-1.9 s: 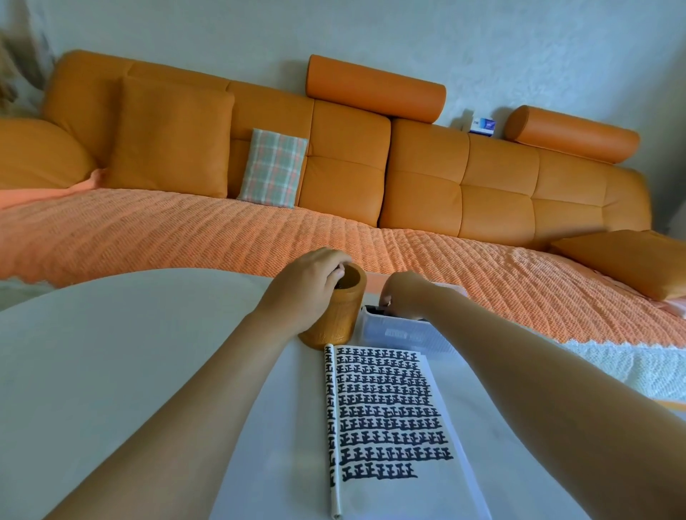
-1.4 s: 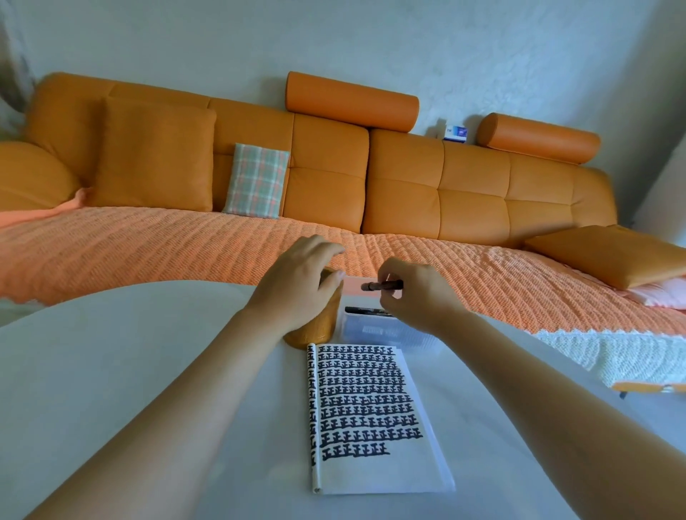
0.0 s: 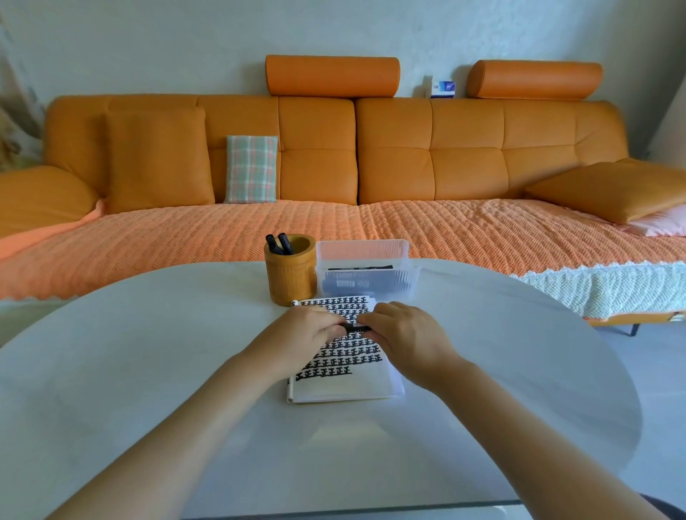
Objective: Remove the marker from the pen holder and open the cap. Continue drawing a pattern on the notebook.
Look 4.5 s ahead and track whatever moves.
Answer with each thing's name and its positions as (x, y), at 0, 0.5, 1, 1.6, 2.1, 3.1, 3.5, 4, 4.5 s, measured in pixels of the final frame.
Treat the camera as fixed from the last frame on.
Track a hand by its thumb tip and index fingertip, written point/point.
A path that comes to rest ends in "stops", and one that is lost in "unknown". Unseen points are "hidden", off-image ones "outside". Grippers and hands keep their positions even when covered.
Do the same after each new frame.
black marker: (357, 328) (356, 331) (369, 327) (377, 324) (394, 348) (392, 358) (398, 355) (397, 358) (399, 344)
left hand: (345, 326)/(343, 330) (341, 328)/(340, 335) (316, 329)/(322, 316) (326, 352)/(326, 334) (340, 403)/(342, 389) (339, 399)/(342, 393) (340, 399)/(343, 393) (340, 399)/(343, 392) (341, 401)/(345, 387)
right hand: (366, 334)/(362, 330) (363, 334)/(362, 333) (381, 328)/(370, 330) (397, 326)/(363, 308) (362, 353)/(369, 353) (361, 365)/(376, 365) (361, 366)/(378, 369) (359, 368)/(373, 371) (362, 350)/(370, 349)

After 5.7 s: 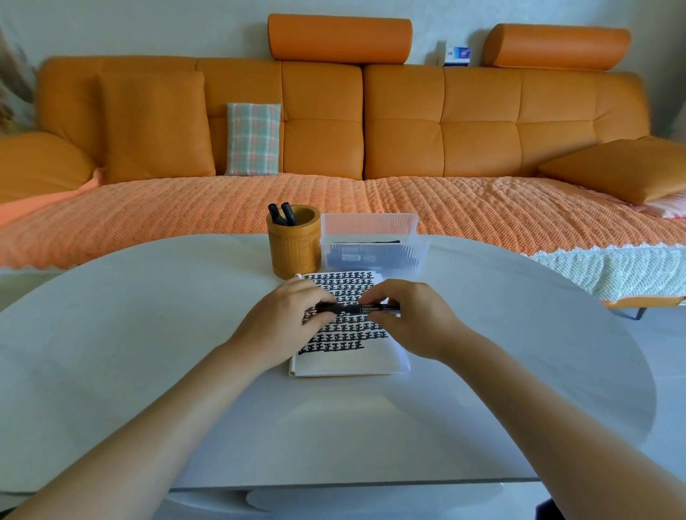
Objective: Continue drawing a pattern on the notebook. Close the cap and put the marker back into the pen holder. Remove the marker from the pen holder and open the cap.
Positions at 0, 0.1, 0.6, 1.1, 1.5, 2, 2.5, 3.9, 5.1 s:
black marker: (360, 308) (359, 311) (349, 307) (323, 292) (324, 196) (292, 205) hidden hidden (289, 211)
left hand: (334, 313)/(337, 300) (337, 316)/(339, 303) (334, 311)/(331, 308) (324, 293)/(328, 276) (286, 210)/(279, 182) (285, 207)/(281, 182) (302, 205)/(310, 207) (317, 223)/(302, 186) (341, 257)/(340, 258)
right hand: (369, 310)/(359, 302) (366, 315)/(356, 305) (351, 309)/(363, 320) (339, 292)/(331, 297) (330, 192)/(329, 188) (299, 209)/(296, 212) (361, 229)/(348, 238) (338, 246)/(336, 249) (385, 281)/(384, 271)

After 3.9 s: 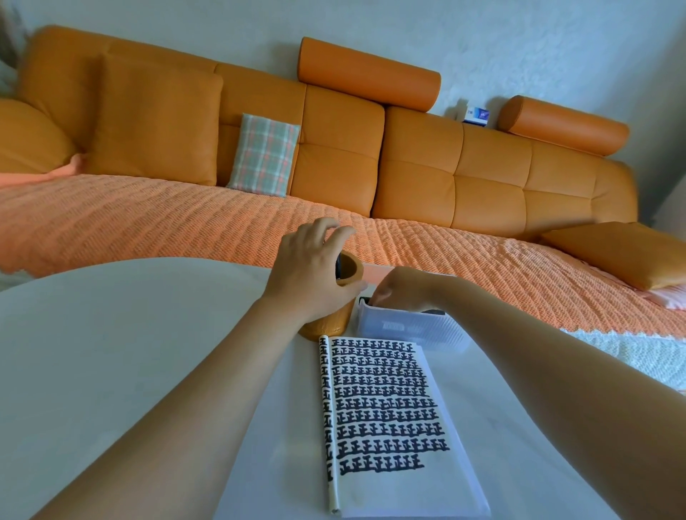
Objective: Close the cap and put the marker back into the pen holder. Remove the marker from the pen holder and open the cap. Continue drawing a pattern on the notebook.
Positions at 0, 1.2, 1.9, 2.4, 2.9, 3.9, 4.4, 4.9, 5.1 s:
black marker: hidden (431, 352) (431, 405) (414, 407) (441, 395) (509, 422) (490, 450) (486, 454) (488, 459)
left hand: (366, 279)/(352, 231) (410, 338)/(405, 338) (412, 429)/(421, 382) (399, 407)/(396, 402) (362, 374)/(363, 375) (443, 503)/(442, 485) (435, 516)/(431, 509) stops
right hand: (374, 304)/(368, 305) (459, 376)/(460, 364) (445, 409)/(451, 436) (423, 413)/(418, 410) (443, 395)/(444, 408) (478, 421)/(472, 412) (444, 451)/(469, 464) (442, 454)/(470, 463) (443, 459)/(466, 468)

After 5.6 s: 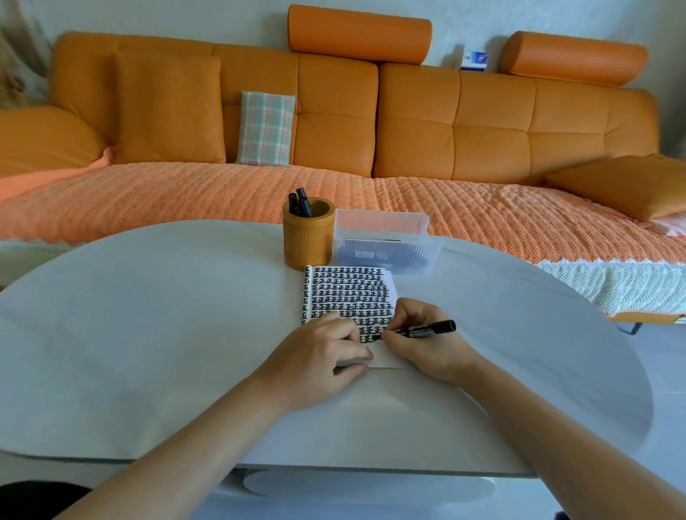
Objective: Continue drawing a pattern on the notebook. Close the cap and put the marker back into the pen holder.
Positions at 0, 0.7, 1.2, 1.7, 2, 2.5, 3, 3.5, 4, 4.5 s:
black marker: (418, 330) (429, 317) (402, 305) (383, 303) (376, 310) (369, 306) (346, 272) (337, 174) (321, 207) (321, 207)
left hand: (368, 362)/(371, 359) (369, 363)/(374, 346) (350, 330)/(352, 320) (344, 304)/(346, 294) (349, 307)/(353, 301) (344, 303)/(350, 296) (325, 261)/(334, 257) (308, 202)/(284, 171) (326, 206)/(307, 166) (315, 199)/(320, 191)
right hand: (384, 333)/(399, 337) (393, 317)/(407, 318) (412, 296)/(385, 278) (391, 310)/(383, 298) (385, 316)/(377, 307) (367, 313)/(365, 308) (348, 271)/(334, 263) (333, 171)/(333, 163) (339, 199)/(326, 192) (369, 235)/(368, 246)

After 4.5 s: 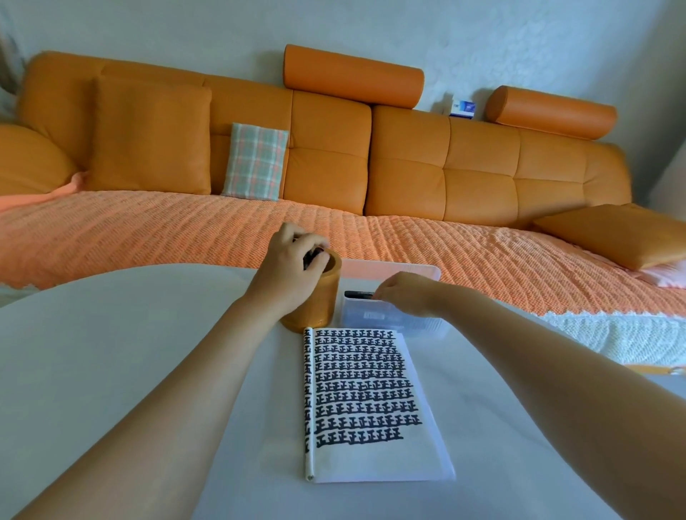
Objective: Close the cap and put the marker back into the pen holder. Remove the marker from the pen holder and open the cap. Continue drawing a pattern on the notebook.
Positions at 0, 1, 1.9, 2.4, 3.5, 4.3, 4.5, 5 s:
black marker: hidden (371, 277) (418, 330) (405, 368) (387, 383) (431, 372) (436, 389) (459, 414)
left hand: (321, 252)/(326, 242) (339, 261)/(336, 232) (392, 354)/(392, 337) (375, 377)/(386, 335) (363, 376)/(355, 393) (378, 404)/(372, 387) (404, 454)/(403, 436) (408, 478)/(407, 472)
right hand: (380, 292)/(377, 303) (373, 261)/(382, 277) (432, 332)/(428, 324) (404, 371)/(391, 375) (385, 385)/(386, 386) (444, 378)/(423, 385) (456, 398)/(421, 365) (423, 419)/(433, 425)

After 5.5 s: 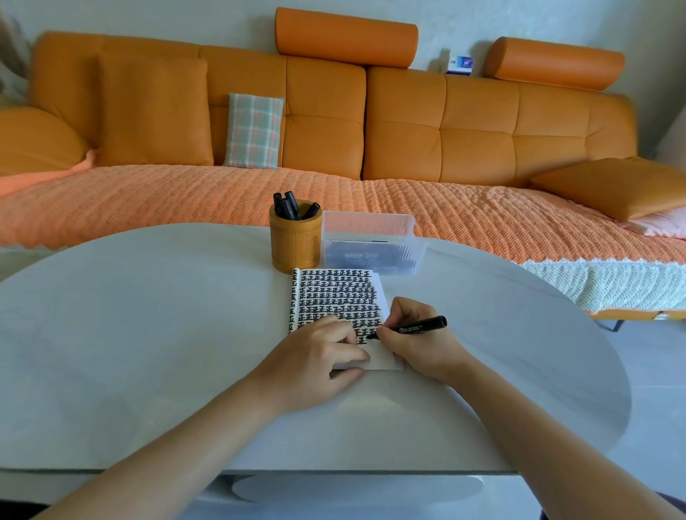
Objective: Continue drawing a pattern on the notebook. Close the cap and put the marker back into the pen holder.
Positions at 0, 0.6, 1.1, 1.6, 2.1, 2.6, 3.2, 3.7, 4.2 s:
black marker: (409, 328) (413, 330) (412, 332) (419, 320) (390, 313) (379, 300) (356, 301) (343, 284) (325, 220)
left hand: (363, 365)/(367, 362) (363, 367)/(368, 360) (363, 368)/(367, 360) (364, 369)/(368, 360) (330, 318)/(330, 305) (329, 302)/(331, 292) (333, 297)/(338, 296) (321, 283)/(325, 285) (292, 212)/(290, 190)
right hand: (380, 330)/(395, 333) (383, 334)/(399, 338) (381, 334)/(396, 338) (386, 322)/(398, 326) (392, 298)/(369, 287) (377, 304)/(371, 293) (357, 308)/(349, 295) (340, 283)/(336, 291) (336, 224)/(328, 222)

